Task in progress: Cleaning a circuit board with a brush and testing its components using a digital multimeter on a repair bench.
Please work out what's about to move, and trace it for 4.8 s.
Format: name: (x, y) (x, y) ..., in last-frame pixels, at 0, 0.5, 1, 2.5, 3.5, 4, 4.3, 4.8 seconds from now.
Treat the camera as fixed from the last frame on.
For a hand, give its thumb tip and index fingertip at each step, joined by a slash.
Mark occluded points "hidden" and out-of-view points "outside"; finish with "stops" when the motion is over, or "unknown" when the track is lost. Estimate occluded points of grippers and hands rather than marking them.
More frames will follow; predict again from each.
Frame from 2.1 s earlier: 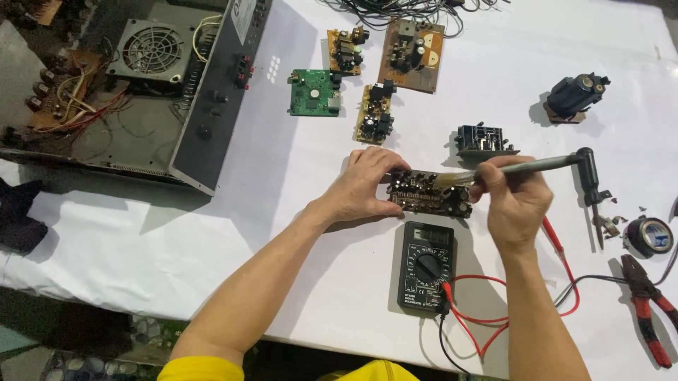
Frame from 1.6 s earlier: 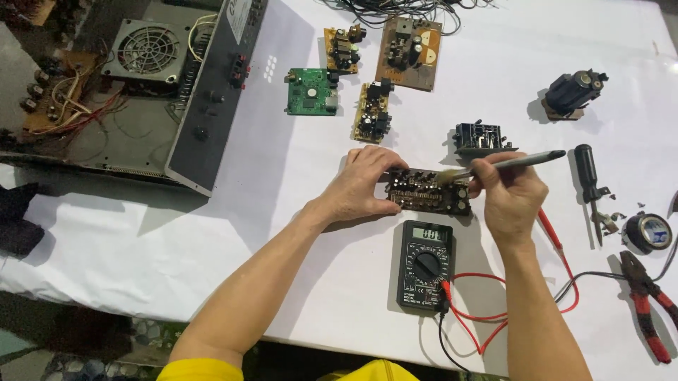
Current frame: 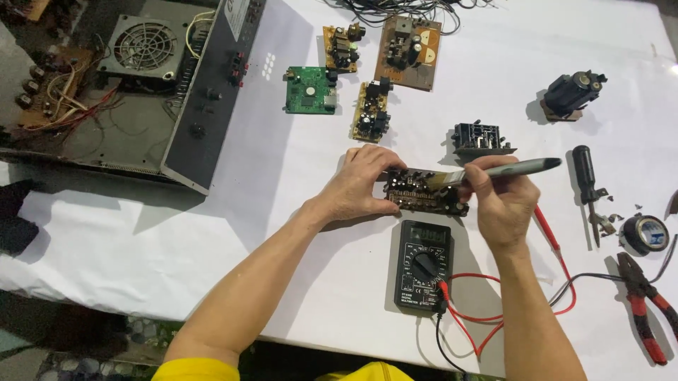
gray-handled paintbrush: (495, 173) (482, 171) (477, 177) (529, 171) (499, 174) (514, 172) (514, 173) (505, 172)
right hand: (467, 164)/(470, 168) (454, 163)/(460, 170) (450, 166)/(458, 175) (508, 156)/(510, 163) (479, 163)/(481, 169) (491, 161)/(494, 165) (490, 161)/(492, 167) (483, 159)/(485, 166)

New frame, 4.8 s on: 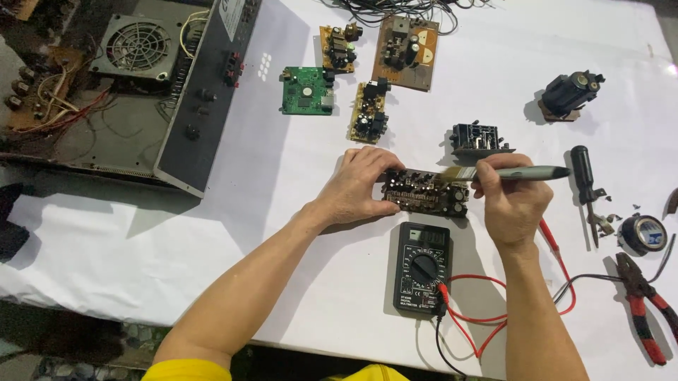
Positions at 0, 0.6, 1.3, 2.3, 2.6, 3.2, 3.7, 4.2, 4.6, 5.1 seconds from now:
gray-handled paintbrush: (504, 174) (499, 176) (516, 168) (518, 172) (532, 171) (528, 172) (511, 173) (519, 172) (522, 172) (474, 181)
left hand: (398, 211)/(401, 170) (397, 209)/(400, 172) (398, 209)/(401, 172) (393, 202)/(403, 167) (395, 206)/(401, 169) (399, 208)/(401, 172) (398, 209)/(399, 172) (397, 208)/(399, 172) (400, 210)/(400, 171) (384, 206)/(403, 173)
right hand: (482, 160)/(484, 168) (480, 164)/(482, 170) (494, 162)/(497, 163) (495, 175)/(494, 170) (508, 170)/(503, 171) (507, 170)/(505, 169) (494, 174)/(493, 170) (500, 169)/(498, 169) (496, 166)/(497, 167) (447, 182)/(449, 181)

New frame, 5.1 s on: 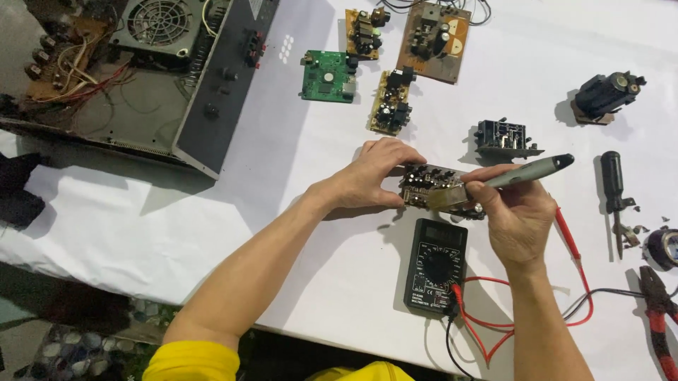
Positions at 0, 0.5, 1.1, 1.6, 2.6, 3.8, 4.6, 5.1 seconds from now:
gray-handled paintbrush: (501, 181) (473, 192) (463, 197) (470, 193) (501, 187) (530, 179) (496, 179) (512, 175)
left hand: (401, 201)/(423, 168) (402, 195)/(422, 163) (408, 186)/(421, 167) (414, 199)/(424, 173) (418, 212)/(423, 199) (419, 202)/(414, 197) (418, 204)/(421, 168) (419, 205)/(422, 168)
right hand: (472, 180)/(474, 179) (443, 189)/(457, 187) (433, 198)/(444, 195) (443, 193)/(447, 194) (477, 180)/(483, 185) (507, 172)/(505, 178) (472, 177)/(476, 175) (492, 171)/(496, 169)

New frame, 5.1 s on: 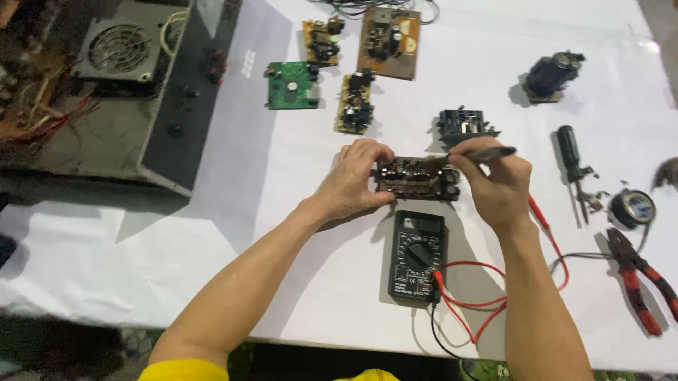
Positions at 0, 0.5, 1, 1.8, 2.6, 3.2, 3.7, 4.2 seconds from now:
gray-handled paintbrush: (470, 157) (506, 143) (494, 149) (507, 145) (500, 145) (500, 146) (560, 161) (544, 177)
right hand: (452, 155)/(455, 153) (478, 139)/(480, 141) (466, 147)/(470, 149) (480, 143)/(480, 147) (473, 145)/(475, 150) (469, 147)/(472, 150) (551, 151)/(563, 148) (541, 164)/(553, 157)

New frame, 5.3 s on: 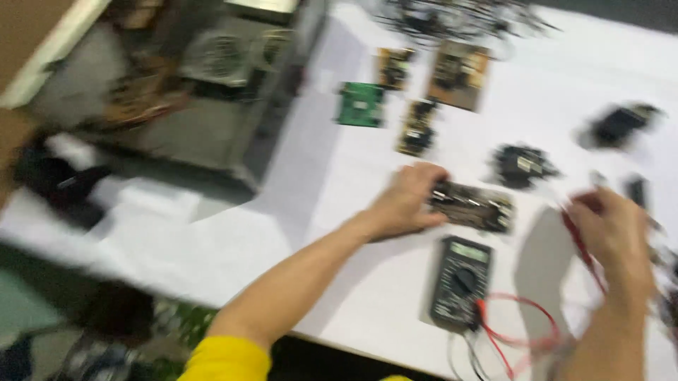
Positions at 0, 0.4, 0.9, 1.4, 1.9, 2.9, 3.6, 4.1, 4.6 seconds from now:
red multimeter test probe: (577, 235) (677, 221) outside (671, 176) (586, 166) (559, 166) (558, 163) (547, 171) (548, 171)
right hand: (572, 207)/(572, 203) (572, 228)/(578, 219) (544, 205)/(534, 191) (513, 190)/(502, 180) (496, 186)/(489, 182) (489, 189)/(482, 186) (491, 190)/(486, 187) (484, 197)/(483, 196) (487, 197)/(485, 197)

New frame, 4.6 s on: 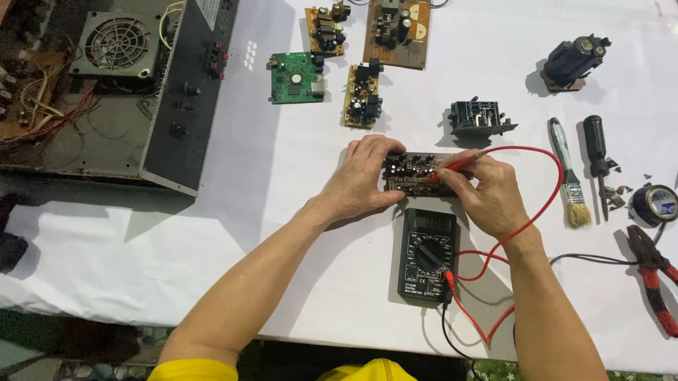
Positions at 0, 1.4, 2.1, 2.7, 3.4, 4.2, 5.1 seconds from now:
red multimeter test probe: (456, 167) (496, 146) (493, 147) (494, 147) (503, 143) stops
right hand: (442, 171)/(440, 170) (486, 144)/(481, 144) (486, 145)/(480, 147) (484, 146)/(480, 148) (490, 142)/(492, 147) (487, 140)/(487, 143) (490, 142)/(486, 143)

